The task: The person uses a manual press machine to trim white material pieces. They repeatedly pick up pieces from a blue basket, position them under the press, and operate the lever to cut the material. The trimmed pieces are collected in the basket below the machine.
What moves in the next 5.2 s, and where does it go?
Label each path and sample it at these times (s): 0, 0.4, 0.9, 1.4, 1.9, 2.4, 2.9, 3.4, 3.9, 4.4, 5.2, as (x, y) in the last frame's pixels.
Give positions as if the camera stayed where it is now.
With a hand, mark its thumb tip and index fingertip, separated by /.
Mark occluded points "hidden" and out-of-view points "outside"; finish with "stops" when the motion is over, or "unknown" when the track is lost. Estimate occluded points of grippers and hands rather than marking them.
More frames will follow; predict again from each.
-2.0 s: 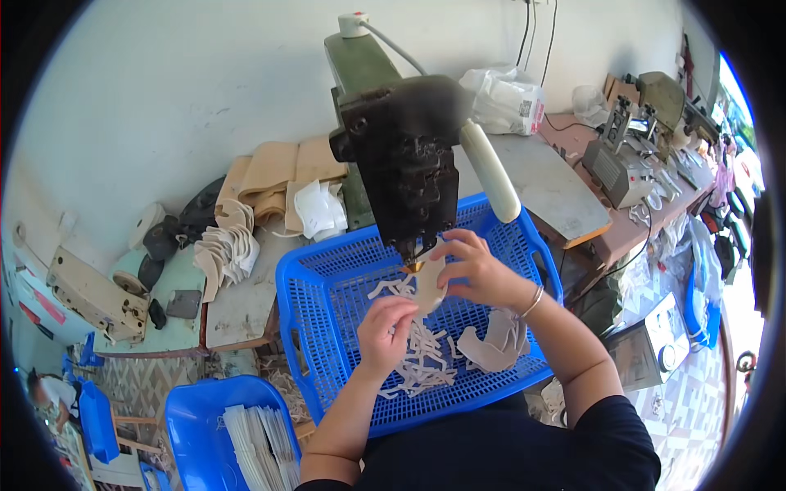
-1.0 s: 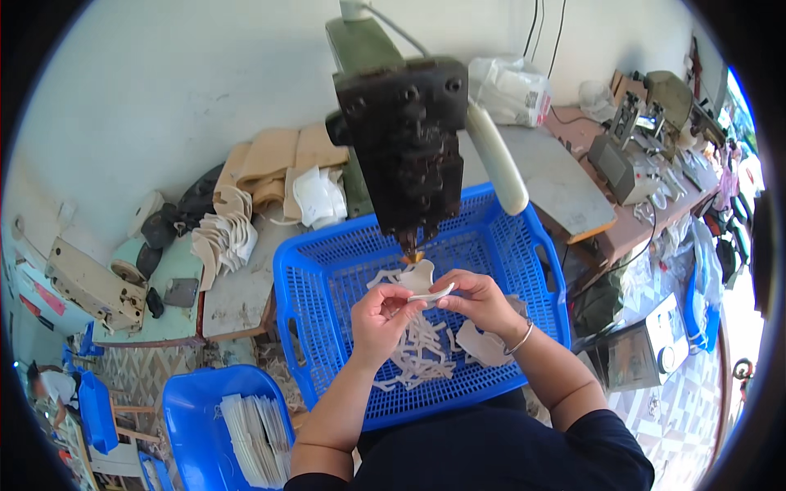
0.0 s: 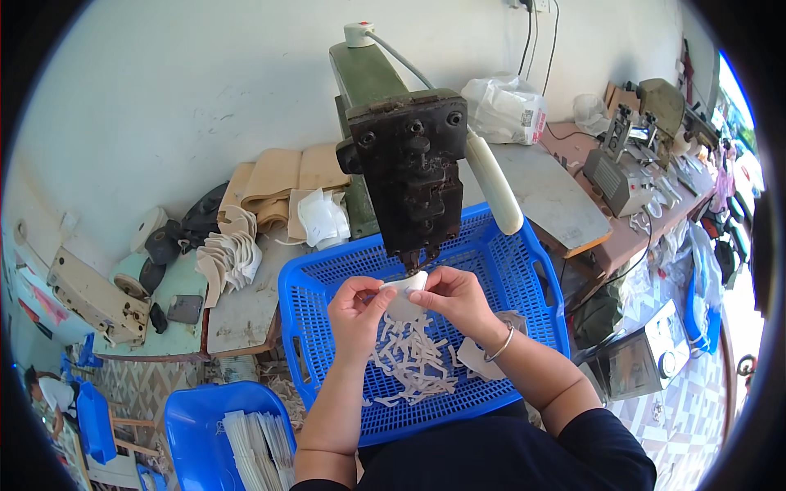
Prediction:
white curved fabric piece: (405, 296) (395, 334) (431, 294) (426, 282) (427, 289) (428, 296) (440, 287) (431, 286) (406, 298) (295, 197) (307, 230)
white curved fabric piece: (478, 358) (478, 358) (478, 358) (478, 358) (478, 358) (478, 358) (478, 358) (478, 358) (478, 358) (467, 360) (432, 316)
left hand: (389, 291)/(379, 287) (362, 322)/(362, 317) (420, 305)/(412, 302) (406, 286)/(398, 286) (413, 295)/(401, 294) (412, 294)/(406, 293) (423, 289)/(421, 293) (412, 291)/(411, 293) (386, 304)/(387, 298) (288, 195)/(295, 190) (408, 294)/(408, 283)
right hand: (414, 295)/(420, 294) (423, 344)/(417, 334) (426, 311)/(427, 301) (414, 295)/(411, 293) (422, 291)/(419, 290) (434, 290)/(430, 289) (450, 283)/(445, 285) (437, 277)/(437, 278) (418, 291)/(417, 291) (475, 378)/(476, 358) (437, 321)/(431, 307)

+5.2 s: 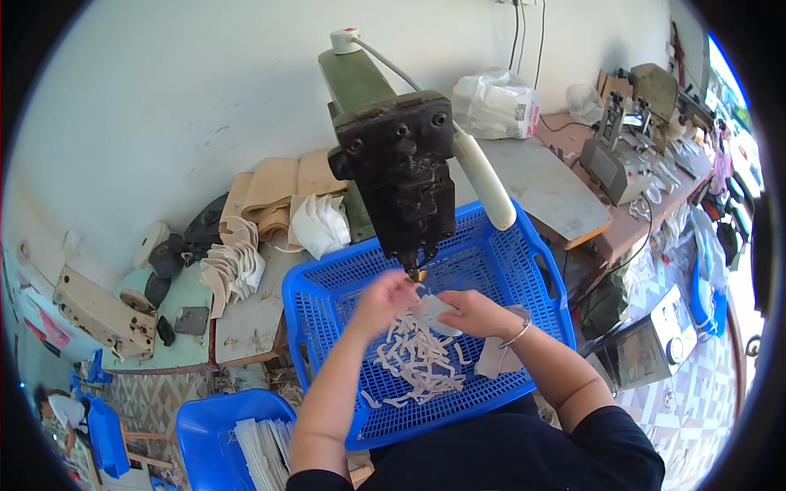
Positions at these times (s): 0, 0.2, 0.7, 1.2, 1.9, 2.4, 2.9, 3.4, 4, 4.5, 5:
white curved fabric piece: (437, 314) (425, 305) (434, 302) (437, 291) (424, 295) (406, 302) (428, 292) (425, 290) (441, 273) (444, 269) (437, 274)
left hand: (413, 294)/(413, 283) (411, 325)/(410, 312) (425, 309)/(420, 302) (424, 290)/(423, 292) (404, 291)/(405, 290) (382, 295)/(382, 293) (415, 287)/(412, 289) (412, 293)/(409, 292) (421, 290)/(419, 290) (425, 287)/(424, 289) (417, 292)/(416, 290)
right hand: (442, 320)/(436, 306) (456, 280)/(473, 253) (441, 311)/(438, 300) (448, 290)/(443, 294) (431, 292)/(428, 296) (413, 308)/(415, 307) (436, 300)/(437, 292) (438, 295)/(439, 283) (453, 274)/(447, 252) (451, 267)/(437, 237) (445, 267)/(435, 238)

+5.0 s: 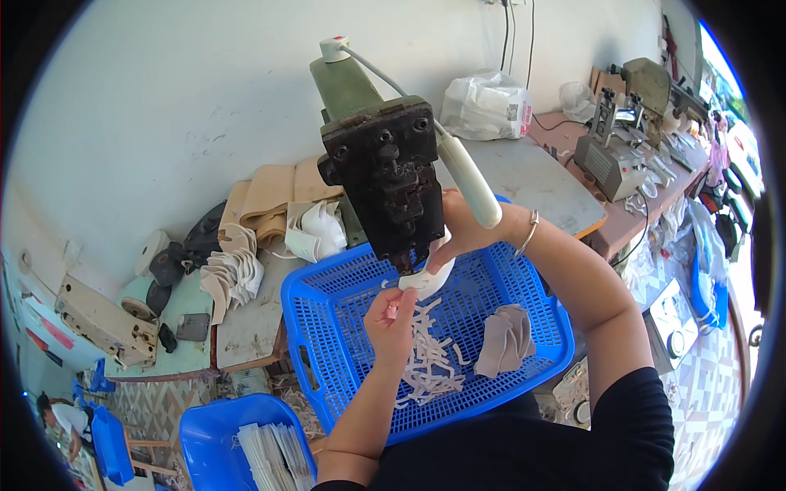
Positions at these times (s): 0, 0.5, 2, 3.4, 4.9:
white curved fabric piece: (429, 275) (426, 308) (419, 290) (418, 291) (292, 214)
left hand: (411, 294)/(410, 292) (409, 310)/(402, 298) (411, 295)/(403, 303) (399, 296)/(402, 298) (287, 205)/(277, 207)
right hand: (437, 268)/(427, 240) (438, 325)/(430, 287) (424, 301)/(420, 300) (428, 280)/(430, 280) (497, 329)/(492, 319)

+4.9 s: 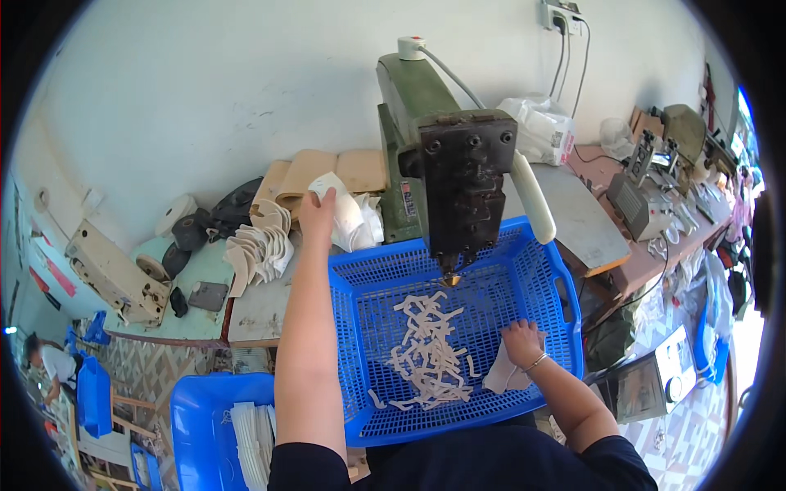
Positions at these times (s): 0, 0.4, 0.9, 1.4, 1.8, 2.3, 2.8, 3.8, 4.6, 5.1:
white curved fabric piece: (334, 200) (345, 216) stops
white curved fabric piece: (516, 350) (473, 307) (452, 329) (461, 298) (460, 290) (462, 290) (444, 294) (449, 301) (467, 283) (464, 300)
white curved fabric piece: hidden (486, 303) (479, 342) stops
left hand: (328, 191)/(317, 191) (435, 312)/(436, 315) (449, 344)/(449, 337) (456, 311)/(456, 309) (452, 299)/(447, 305) (453, 297)/(449, 302) (431, 297)/(430, 302) (436, 292)/(431, 294) (447, 299)/(447, 296) (425, 314)/(424, 305)
right hand: (508, 346)/(505, 336) (495, 316)/(490, 309) (460, 332)/(465, 332) (477, 312)/(472, 307) (477, 302)/(473, 298) (479, 299)/(475, 297) (461, 303)/(458, 300) (464, 308)/(462, 299) (478, 282)/(473, 267) (489, 289)/(480, 258)

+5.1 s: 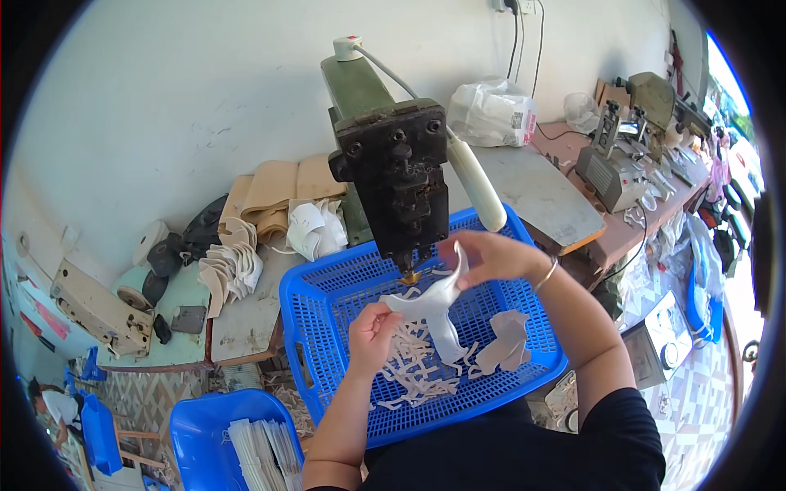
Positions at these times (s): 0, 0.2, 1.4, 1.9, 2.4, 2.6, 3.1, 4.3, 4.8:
white curved fabric piece: (432, 295) (423, 298) (414, 299) (426, 296) (433, 288) (423, 289) (403, 303) (302, 226) (302, 226)
white curved fabric piece: (445, 336) (445, 336) (445, 336) (445, 336) (445, 336) (445, 336) (445, 336) (426, 296) (429, 291)
left hand: (396, 314)/(394, 305) (379, 308)/(370, 297) (406, 300)/(397, 303) (411, 290)/(408, 294) (413, 288)/(415, 295) (403, 291)/(405, 296) (389, 310)/(389, 306) (411, 299)/(410, 301) (413, 292)/(414, 294)
right hand: (456, 281)/(444, 250) (445, 300)/(439, 291) (416, 295)/(410, 295) (436, 290)/(430, 291) (443, 274)/(441, 280) (434, 279)/(433, 282) (413, 295)/(414, 298) (438, 299)/(433, 301) (441, 289)/(435, 294)

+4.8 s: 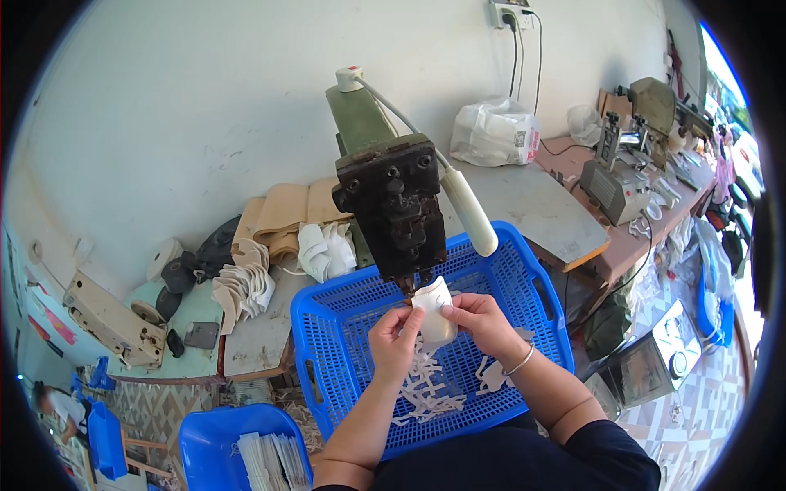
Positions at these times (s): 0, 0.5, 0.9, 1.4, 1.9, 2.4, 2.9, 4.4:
white curved fabric piece: (434, 311) (423, 314) (439, 305) (419, 314) (406, 317) (420, 309) (420, 307) (428, 331)
left hand: (419, 312)/(420, 313) (405, 313)/(409, 314) (423, 309)/(426, 308) (400, 313)/(404, 313) (391, 312)/(390, 311) (411, 309)/(403, 308) (411, 310)/(406, 311) (399, 327)/(388, 317)
right hand: (445, 308)/(440, 313) (432, 312)/(430, 316) (449, 299)/(446, 303) (428, 313)/(426, 318) (414, 323)/(417, 325) (427, 320)/(433, 311) (432, 319)/(434, 308) (441, 333)/(439, 313)

